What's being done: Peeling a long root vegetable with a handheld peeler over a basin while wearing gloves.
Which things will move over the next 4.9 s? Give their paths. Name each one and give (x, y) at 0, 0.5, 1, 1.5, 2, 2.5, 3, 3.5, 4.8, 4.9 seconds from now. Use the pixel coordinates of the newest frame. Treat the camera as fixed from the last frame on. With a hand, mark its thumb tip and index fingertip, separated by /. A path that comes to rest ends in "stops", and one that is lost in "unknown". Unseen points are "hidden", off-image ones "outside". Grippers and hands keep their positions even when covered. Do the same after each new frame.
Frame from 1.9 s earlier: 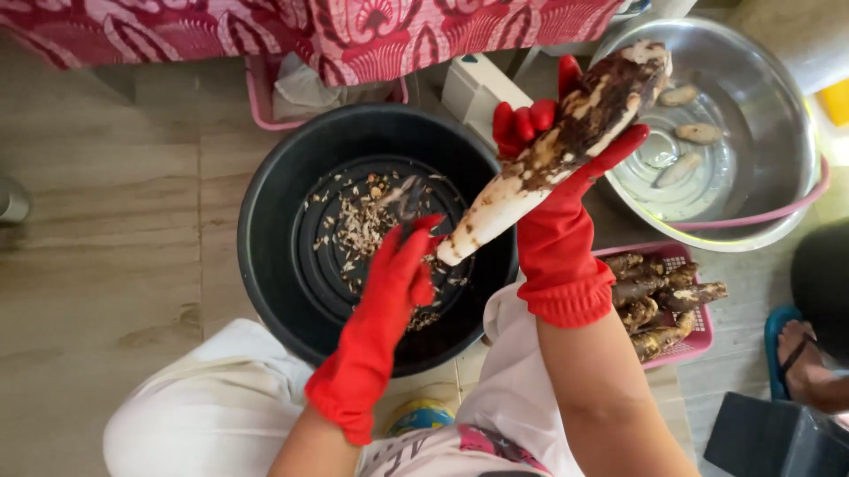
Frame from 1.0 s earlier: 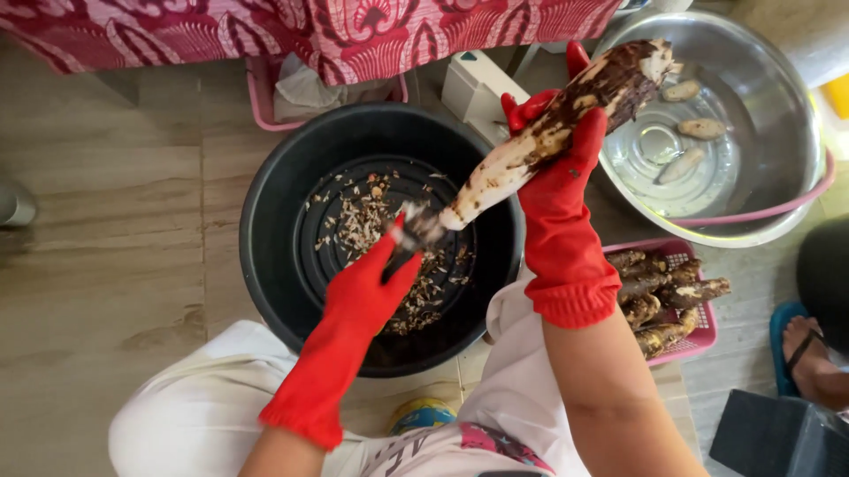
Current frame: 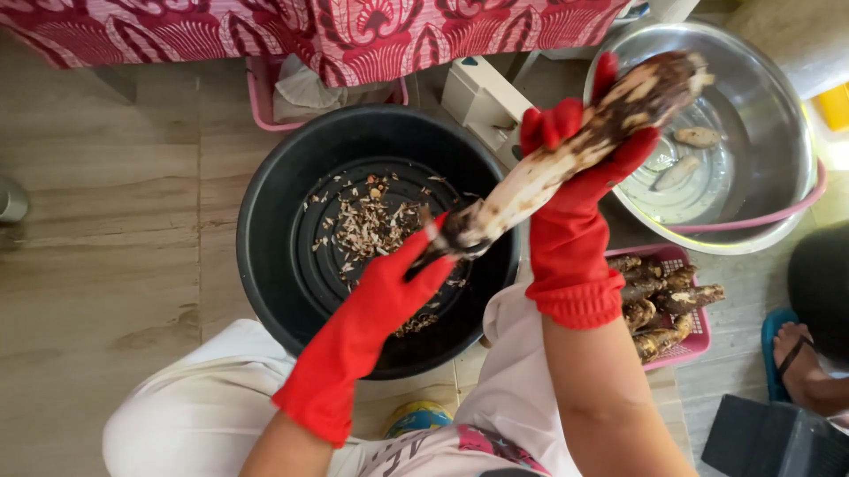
long root vegetable: (581, 146) (579, 136) (464, 158) (426, 193) (507, 120) (505, 111) (505, 132) (516, 136) (545, 132) (546, 134)
black handheld peeler: (439, 244) (431, 238) (355, 193) (308, 86) (458, 199) (451, 188) (418, 222) (400, 238) (424, 209) (453, 191)
left hand: (446, 263)/(438, 222) (440, 265)/(429, 223) (358, 185)/(377, 184) (337, 105)/(324, 93) (464, 224)/(440, 165) (454, 218)/(429, 170) (426, 239)/(402, 202) (411, 255)/(393, 217) (429, 230)/(413, 191) (454, 215)/(442, 167)
right hand: (651, 137)/(601, 65) (632, 128)/(599, 54) (572, 138)/(486, 97) (446, 187)/(412, 202) (529, 125)/(474, 100) (505, 126)/(472, 108) (506, 120)/(492, 99) (514, 113)/(502, 104) (577, 111)/(534, 91) (577, 111)/(527, 90)

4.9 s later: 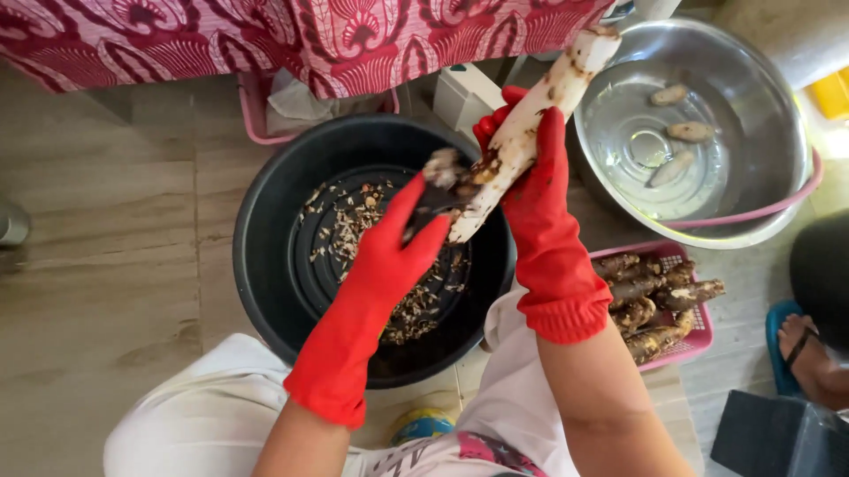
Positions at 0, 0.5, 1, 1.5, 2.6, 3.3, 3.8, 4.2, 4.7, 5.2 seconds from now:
long root vegetable: (527, 138) (528, 142) (525, 143) (519, 148) (522, 153) (536, 146) (543, 146) (498, 165) (504, 150) (508, 150)
black handheld peeler: (436, 199) (414, 257) (429, 248) (431, 243) (453, 222) (407, 264) (412, 271) (418, 234) (455, 199) (444, 215)
left hand: (437, 223)/(425, 175) (418, 275)/(403, 232) (434, 271)/(416, 219) (436, 264)/(417, 213) (454, 247)/(438, 192) (412, 283)/(394, 240) (416, 286)/(402, 249) (424, 246)/(432, 253) (461, 228)/(434, 169) (447, 246)/(426, 185)
right hand: (555, 115)/(507, 94) (562, 111)/(521, 93) (564, 119)/(519, 94) (552, 122)/(517, 96) (562, 125)/(505, 106) (591, 111)/(546, 88) (606, 110)/(560, 85) (563, 119)/(501, 87) (531, 130)/(495, 99) (524, 132)/(497, 104)

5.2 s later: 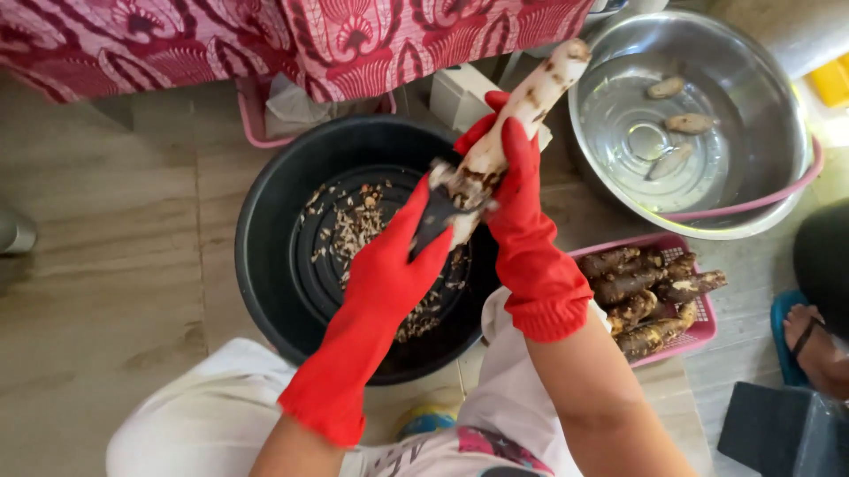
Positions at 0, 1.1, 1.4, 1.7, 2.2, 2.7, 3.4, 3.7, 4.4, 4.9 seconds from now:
long root vegetable: (501, 143) (526, 139) (543, 136) (547, 133) (537, 142) (535, 137) (503, 119) (522, 110) (544, 107) (540, 108)
black handheld peeler: (440, 209) (431, 221) (409, 247) (448, 223) (443, 238) (444, 234) (421, 194) (449, 193) (438, 226) (443, 229)
left hand: (444, 240)/(423, 180) (435, 250)/(417, 201) (416, 272)/(400, 226) (448, 251)/(429, 198) (441, 260)/(419, 211) (444, 258)/(424, 206) (425, 208)/(455, 217) (454, 224)/(428, 176) (444, 255)/(421, 213) (441, 258)/(419, 217)
right hand: (515, 124)/(489, 98) (550, 127)/(513, 100) (590, 111)/(547, 91) (589, 111)/(543, 91) (584, 104)/(549, 88) (574, 103)/(543, 92) (502, 116)/(480, 81) (498, 122)/(482, 117) (529, 100)/(520, 77) (526, 102)/(520, 85)

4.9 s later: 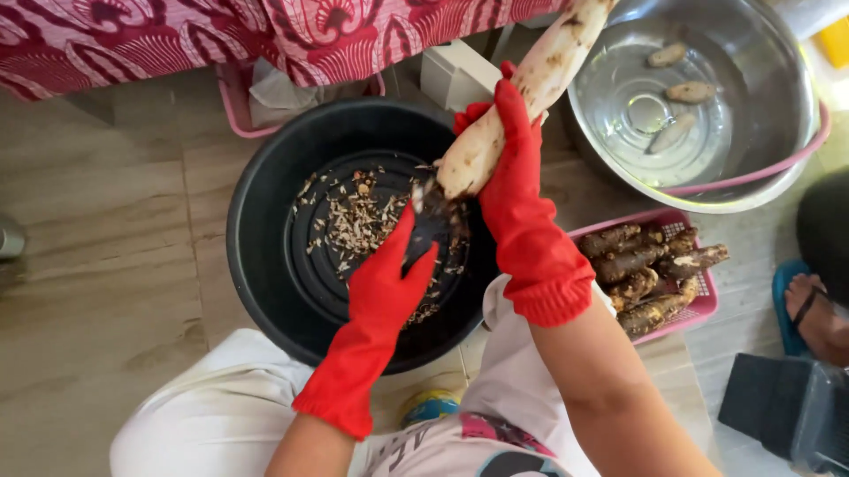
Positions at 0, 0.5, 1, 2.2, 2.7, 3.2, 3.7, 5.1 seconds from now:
long root vegetable: (524, 95) (514, 106) (515, 92) (466, 84) (480, 106) (483, 108) (476, 113) (474, 119)
black handheld peeler: (430, 225) (432, 221) (355, 233) (428, 168) (375, 234) (375, 243) (386, 229) (379, 230)
left hand: (429, 256)/(405, 214) (432, 244)/(410, 200) (371, 254)/(359, 235) (435, 197)/(402, 140) (388, 257)/(359, 221) (389, 264)/(367, 225) (398, 255)/(372, 213) (392, 253)/(365, 220)
right hand: (508, 89)/(503, 70) (495, 96)/(494, 81) (520, 91)/(496, 76) (471, 106)/(446, 95) (475, 102)/(469, 93) (479, 104)/(463, 89) (465, 108)/(461, 91) (455, 112)/(470, 99)

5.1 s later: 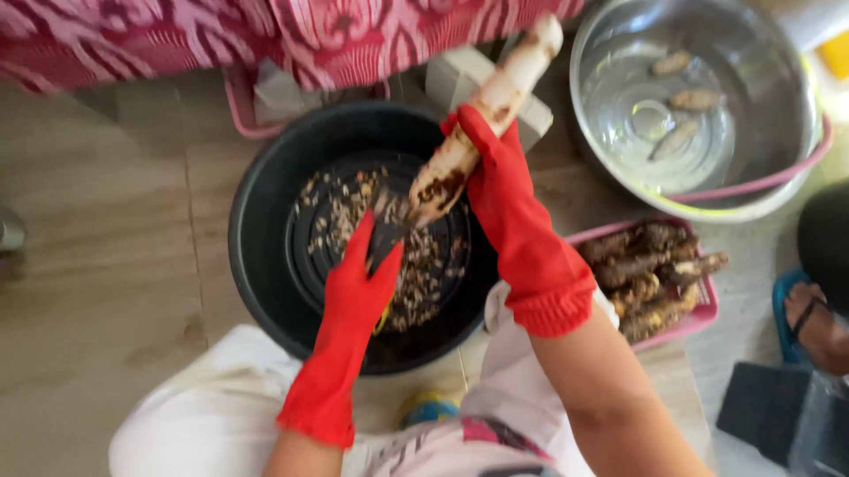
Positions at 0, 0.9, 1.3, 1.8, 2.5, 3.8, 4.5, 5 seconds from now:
long root vegetable: (484, 122) (448, 132) (464, 116) (514, 101) (500, 99) (409, 187) (403, 201) (401, 202)
black handheld peeler: (386, 231) (402, 211) (432, 169) (404, 200) (399, 216) (410, 227) (391, 212) (395, 228)
left hand: (399, 254)/(372, 221) (418, 227)/(415, 217) (440, 202)/(402, 150) (393, 222)/(381, 186) (398, 243)/(390, 213) (409, 183)/(363, 216) (377, 181)/(351, 208) (393, 191)/(372, 209)
right hand: (467, 115)/(480, 102) (455, 123)/(424, 125) (470, 122)/(430, 108) (528, 100)/(476, 79) (524, 107)/(461, 93) (426, 213)/(417, 161) (404, 191)/(389, 176) (398, 172)/(376, 188)

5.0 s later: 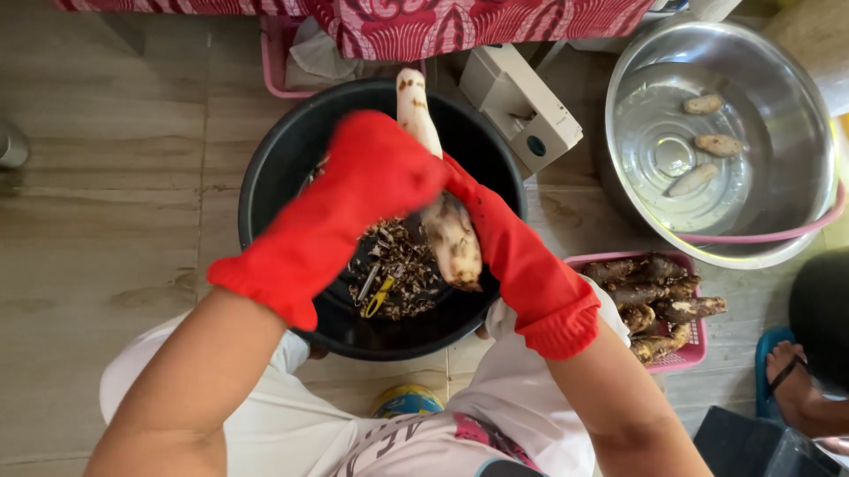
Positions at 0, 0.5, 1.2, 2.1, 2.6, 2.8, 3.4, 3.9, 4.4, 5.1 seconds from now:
long root vegetable: (435, 182) (444, 181) (442, 180) (408, 217) (405, 230) (407, 226) (436, 177) (437, 180) (444, 168) (495, 138)
black handheld peeler: (427, 205) (397, 170) (397, 171) (327, 113) (322, 135) (322, 129) (401, 181) (403, 159) (399, 166) (435, 233)
left hand: (432, 168)/(407, 182) (391, 140)/(357, 177) (380, 151)/(346, 171) (298, 91)/(296, 117) (295, 80)/(276, 109) (302, 92)/(276, 123) (407, 194)/(387, 160) (416, 179)/(393, 152) (415, 196)/(392, 163) (439, 249)/(418, 204)
right hand: (439, 149)/(411, 163) (453, 153)/(414, 165) (455, 171)/(442, 147) (402, 268)/(386, 184) (405, 281)/(384, 191) (401, 275)/(394, 188) (431, 174)/(426, 165) (449, 156)/(423, 174) (461, 161)/(432, 163) (519, 118)/(467, 129)

